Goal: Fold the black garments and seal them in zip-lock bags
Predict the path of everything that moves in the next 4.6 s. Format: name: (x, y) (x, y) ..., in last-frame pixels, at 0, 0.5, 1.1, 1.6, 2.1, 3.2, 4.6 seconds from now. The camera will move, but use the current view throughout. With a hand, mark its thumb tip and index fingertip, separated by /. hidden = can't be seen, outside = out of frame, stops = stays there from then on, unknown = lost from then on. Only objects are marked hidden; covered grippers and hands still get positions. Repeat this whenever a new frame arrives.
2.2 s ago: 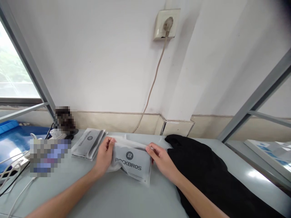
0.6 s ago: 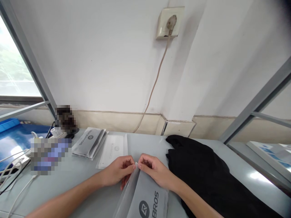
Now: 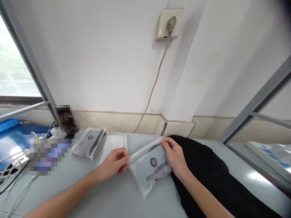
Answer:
ROCKBROS zip-lock bag with folded garment: (152, 168) (145, 157) (129, 161) (134, 154) (139, 170) (139, 166) (137, 170)
left hand: (131, 156)/(125, 161) (131, 152)/(131, 150) (120, 140)/(116, 138) (131, 151)/(130, 148) (136, 166)/(137, 164) (137, 163)/(135, 165) (133, 157)/(134, 162)
right hand: (160, 139)/(161, 145) (163, 139)/(162, 143) (141, 162)/(137, 160) (143, 155)/(137, 154) (146, 151)/(148, 158) (144, 154)/(139, 156) (141, 156)/(138, 159)

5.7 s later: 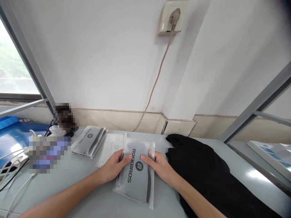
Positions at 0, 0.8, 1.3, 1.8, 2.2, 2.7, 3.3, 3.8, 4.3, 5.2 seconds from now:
ROCKBROS zip-lock bag with folded garment: (136, 170) (135, 170) (136, 171) (139, 161) (132, 145) (133, 145) (131, 148) (130, 151) (131, 151) (117, 140)
left hand: (133, 155)/(133, 161) (133, 155)/(133, 161) (133, 156)/(133, 162) (136, 163)/(135, 159) (129, 148)/(128, 147) (128, 146)/(127, 146) (125, 144)/(120, 135) (126, 145)/(121, 136) (126, 145)/(121, 135) (109, 136)/(109, 128)
right hand: (142, 154)/(137, 157) (141, 154)/(137, 157) (141, 155)/(137, 159) (145, 148)/(142, 150) (141, 154)/(139, 157) (141, 157)/(136, 156) (140, 161)/(133, 159) (139, 163)/(134, 163) (139, 164)/(136, 165) (141, 155)/(143, 164)

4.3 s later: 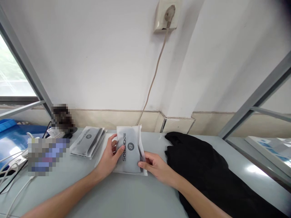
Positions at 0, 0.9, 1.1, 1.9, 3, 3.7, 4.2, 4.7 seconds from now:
ROCKBROS zip-lock bag with folded garment: (129, 150) (116, 140) (103, 134) hidden (96, 143) (91, 142) (87, 141) (88, 142)
left hand: (124, 144)/(119, 135) (107, 136)/(107, 128) (93, 127)/(95, 122) unknown
right hand: (138, 163)/(134, 164) (139, 155)/(142, 163) (140, 153)/(143, 162) (143, 150)/(145, 158) stops

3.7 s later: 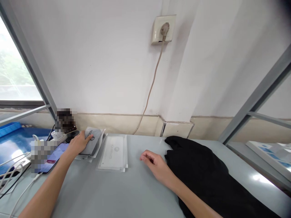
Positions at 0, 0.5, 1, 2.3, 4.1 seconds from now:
ROCKBROS zip-lock bag with folded garment: (93, 145) (89, 144) (90, 145) (86, 144) (86, 144)
black balaclava garment: (202, 174) (202, 174) (202, 174) (200, 172) (152, 174)
right hand: (142, 156)/(144, 163) (141, 155)/(143, 162) (142, 155)/(143, 162) (181, 139)/(182, 140) (149, 151)/(152, 155)

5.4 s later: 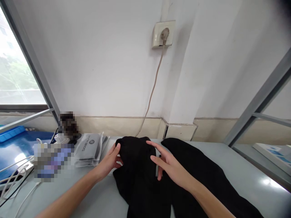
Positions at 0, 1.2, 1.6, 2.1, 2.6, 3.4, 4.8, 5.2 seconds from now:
black balaclava garment: (143, 179) (145, 171) (145, 168) (146, 176) (144, 184) (144, 186) (147, 184) (144, 187)
left hand: (120, 144)/(125, 144) (137, 176)/(141, 177) (131, 165)/(139, 165) (139, 177)/(138, 178) (133, 161)/(134, 167) (134, 167)/(140, 161) (132, 162)/(133, 157) (132, 164)/(137, 157)
right hand: (151, 155)/(147, 142) (159, 155)/(159, 150) (150, 158)/(154, 140) (153, 160)/(152, 148) (155, 154)/(150, 149) (159, 157)/(155, 147) (161, 151)/(165, 154) (160, 153)/(158, 149)

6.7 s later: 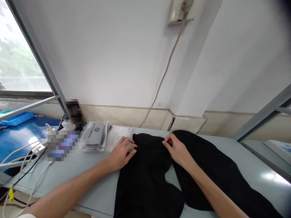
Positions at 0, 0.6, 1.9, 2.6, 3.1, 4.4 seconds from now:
black balaclava garment: (145, 177) (149, 174) (147, 181) (147, 175) (149, 173) (153, 164)
left hand: (136, 150)/(139, 148) (140, 162)/(146, 155) (130, 148)/(135, 152) (133, 146)/(137, 137) (135, 147)/(139, 144) (144, 167)/(146, 160)
right hand: (163, 141)/(166, 142) (166, 138)/(166, 137) (160, 147)/(163, 145) (158, 143)/(154, 137) (162, 138)/(158, 141) (152, 148)/(154, 149)

